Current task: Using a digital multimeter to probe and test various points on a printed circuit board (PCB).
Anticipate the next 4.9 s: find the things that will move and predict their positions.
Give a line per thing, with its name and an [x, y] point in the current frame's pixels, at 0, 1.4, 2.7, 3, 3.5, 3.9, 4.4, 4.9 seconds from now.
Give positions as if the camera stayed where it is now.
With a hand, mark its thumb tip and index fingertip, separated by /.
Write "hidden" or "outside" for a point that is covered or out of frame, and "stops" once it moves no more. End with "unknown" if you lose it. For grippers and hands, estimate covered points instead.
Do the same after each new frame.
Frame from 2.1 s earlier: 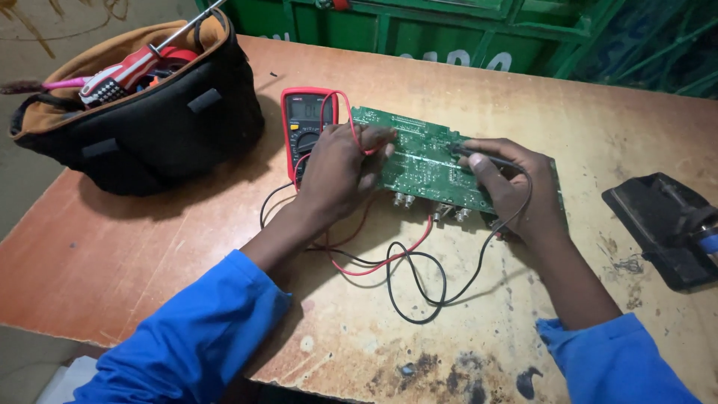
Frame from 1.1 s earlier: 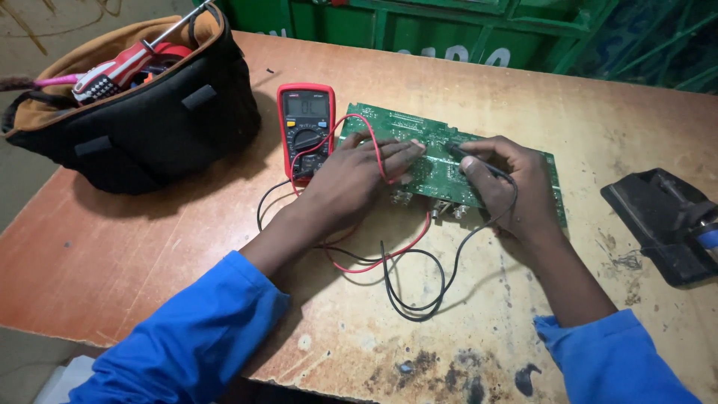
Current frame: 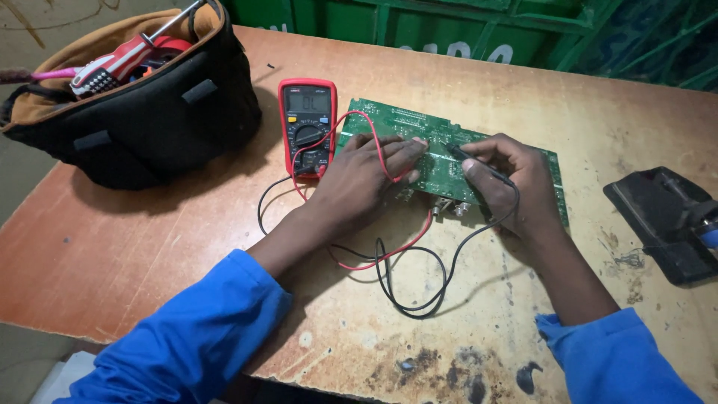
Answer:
left hand: [420, 176]/[427, 151] [418, 180]/[425, 156] [416, 179]/[422, 155] [417, 180]/[420, 158] stops

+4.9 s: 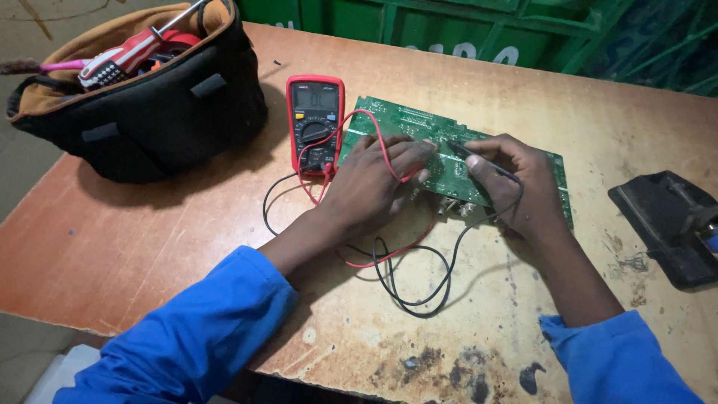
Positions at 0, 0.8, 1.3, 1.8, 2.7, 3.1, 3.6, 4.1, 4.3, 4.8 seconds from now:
red multimeter probe: [416, 171] [418, 171] [419, 173] [417, 173] [420, 175] [421, 174] [421, 173] [422, 174] [422, 174] [347, 96]
black multimeter probe: [485, 162] [483, 161] [481, 161] [480, 161] [489, 164] [487, 164] [487, 164] [486, 164] [486, 164] [493, 148]
left hand: [424, 178]/[430, 161] [428, 179]/[431, 158] [430, 178]/[433, 157] [429, 178]/[434, 151] [431, 180]/[437, 155] [433, 178]/[435, 157] [433, 177]/[437, 158] [432, 177]/[437, 155] [434, 178]/[438, 156] [361, 86]/[376, 101]
right hand: [457, 165]/[453, 151] [460, 164]/[455, 150] [462, 165]/[456, 151] [456, 167]/[453, 152] [477, 162]/[473, 152] [474, 163]/[469, 153] [471, 165]/[469, 154] [469, 167]/[468, 155] [473, 167]/[470, 153] [497, 151]/[489, 141]

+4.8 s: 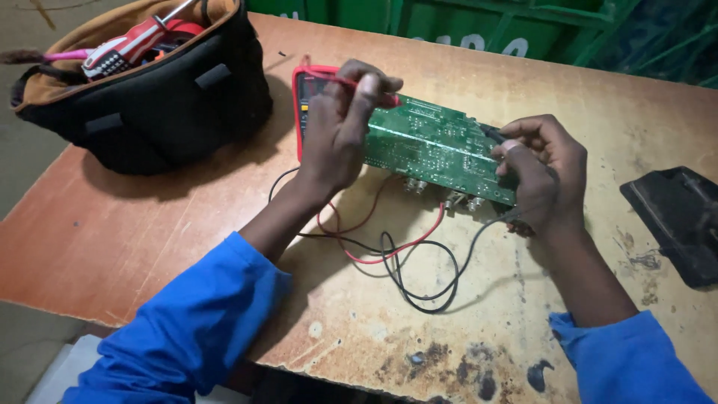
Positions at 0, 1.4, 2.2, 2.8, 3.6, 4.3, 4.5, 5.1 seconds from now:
red multimeter probe: [357, 86] [397, 142] [402, 147] [403, 147] [405, 150] stops
black multimeter probe: [505, 141] [521, 160] [523, 159] [524, 160] [527, 157] [527, 156] [526, 155] [508, 152]
green printed circuit board: [462, 155] [483, 153] stops
left hand: [372, 76]/[386, 92] [428, 159]/[431, 153] [423, 155]/[433, 140] [422, 155]/[433, 140] [425, 158]/[437, 147] stops
right hand: [510, 144]/[501, 134] [487, 163]/[490, 164] [491, 159]/[494, 163] [492, 160]/[494, 164] [490, 157]/[496, 162] [489, 157]/[494, 162] [490, 156]/[493, 163] [487, 153]/[479, 144]

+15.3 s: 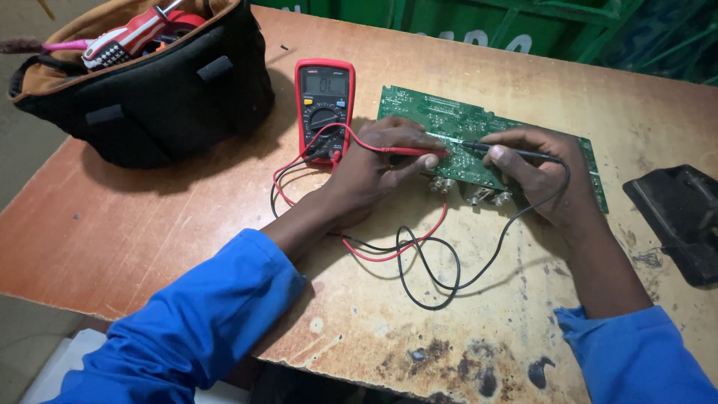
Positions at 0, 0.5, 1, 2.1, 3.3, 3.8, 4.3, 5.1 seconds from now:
right hand: [491, 149]/[484, 145] [494, 150]/[486, 144] [492, 151]/[485, 144] [490, 151]/[482, 143] [493, 153]/[497, 151] [486, 157]/[481, 148] stops

